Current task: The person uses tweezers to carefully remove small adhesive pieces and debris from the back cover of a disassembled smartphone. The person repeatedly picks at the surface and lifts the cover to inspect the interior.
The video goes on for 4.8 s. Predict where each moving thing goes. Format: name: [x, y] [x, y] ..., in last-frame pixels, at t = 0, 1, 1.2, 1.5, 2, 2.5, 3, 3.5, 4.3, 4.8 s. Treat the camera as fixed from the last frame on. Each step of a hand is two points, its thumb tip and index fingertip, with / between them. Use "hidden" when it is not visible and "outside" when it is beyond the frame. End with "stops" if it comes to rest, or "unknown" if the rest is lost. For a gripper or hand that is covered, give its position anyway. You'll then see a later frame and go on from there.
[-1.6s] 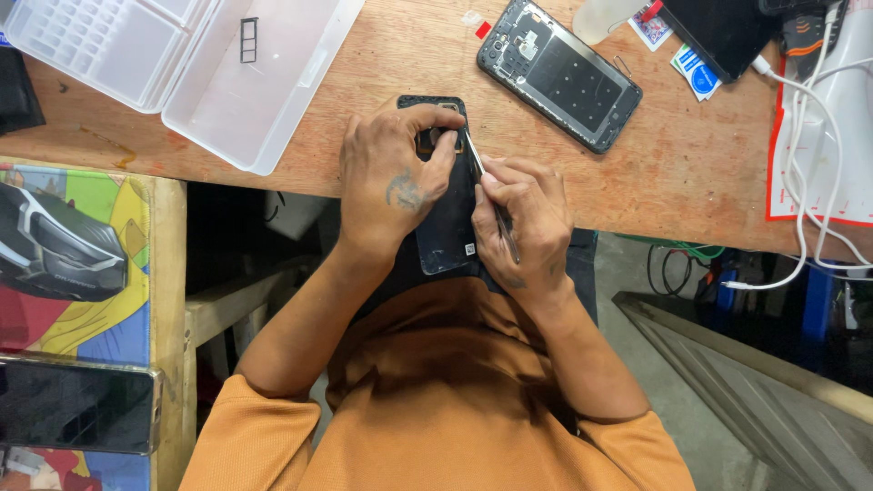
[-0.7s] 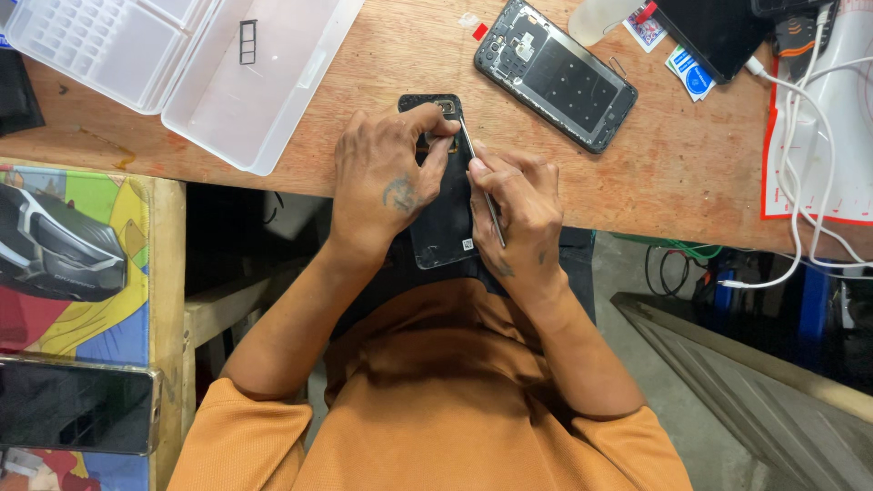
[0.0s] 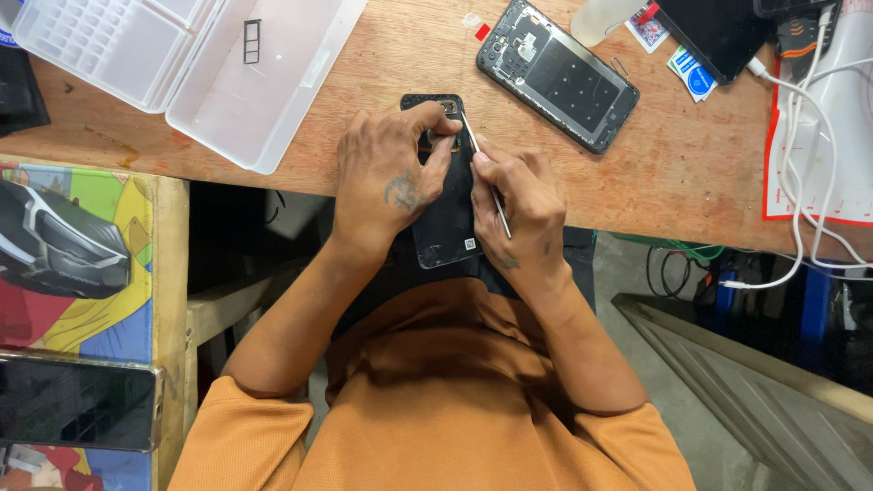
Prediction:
metal tweezers: [486, 176] [492, 187] [487, 176] [486, 175] [495, 212] [488, 190] [492, 200] [493, 195] [495, 205] [493, 190]
right hand: [478, 171]/[481, 164] [479, 171]/[487, 169] [479, 172]/[484, 168] [478, 171]/[483, 167] [488, 199]/[496, 204] [478, 177]/[488, 183] [485, 184]/[494, 188] [488, 181]/[498, 189] [490, 182]/[501, 191] [487, 174]/[497, 180]

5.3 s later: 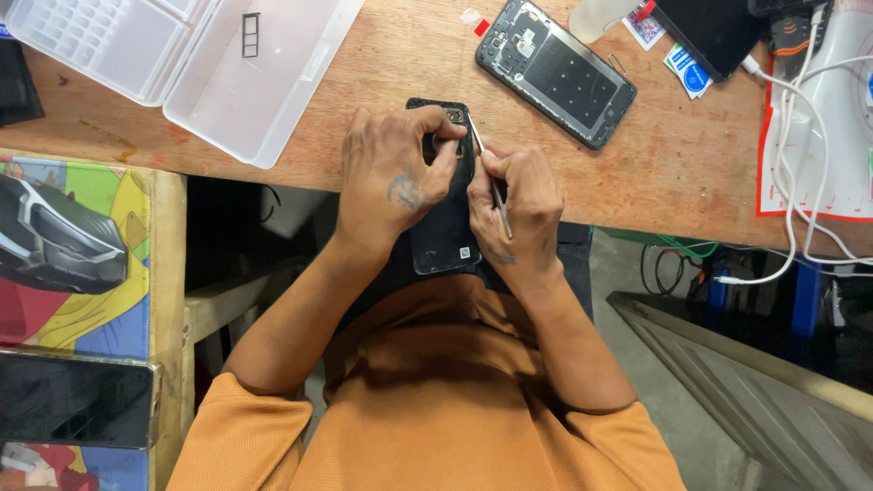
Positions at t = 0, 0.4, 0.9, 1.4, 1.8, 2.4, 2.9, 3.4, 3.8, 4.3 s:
black phone back cover: [441, 187] [443, 186] [442, 186] [443, 187] [442, 189] [443, 189] [443, 190] [443, 190] [439, 190] [447, 212]
metal tweezers: [490, 176] [492, 180] [494, 188] [494, 182] [495, 188] [496, 185] [494, 186] [491, 172] [532, 151] [537, 125]
left hand: [455, 143]/[456, 134] [458, 145]/[456, 136] [455, 142]/[455, 133] [456, 145]/[455, 133] [454, 144]/[457, 135] [457, 146]/[458, 134] [458, 146]/[456, 135] [458, 146]/[456, 135] [454, 143]/[459, 136] [459, 171]/[444, 78]
right hand: [482, 162]/[492, 165] [484, 166]/[496, 169] [484, 169]/[497, 177] [488, 169]/[498, 174] [486, 169]/[497, 175] [490, 170]/[500, 173] [485, 167]/[497, 170] [482, 160]/[493, 160] [520, 151]/[515, 126] [477, 160]/[501, 117]

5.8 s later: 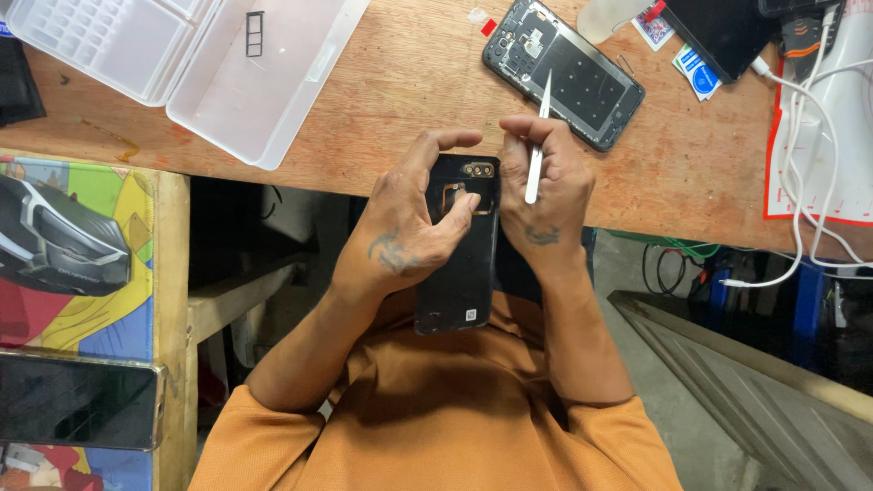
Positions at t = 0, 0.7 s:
right hand: [509, 132]/[508, 126] [491, 162]/[502, 139]

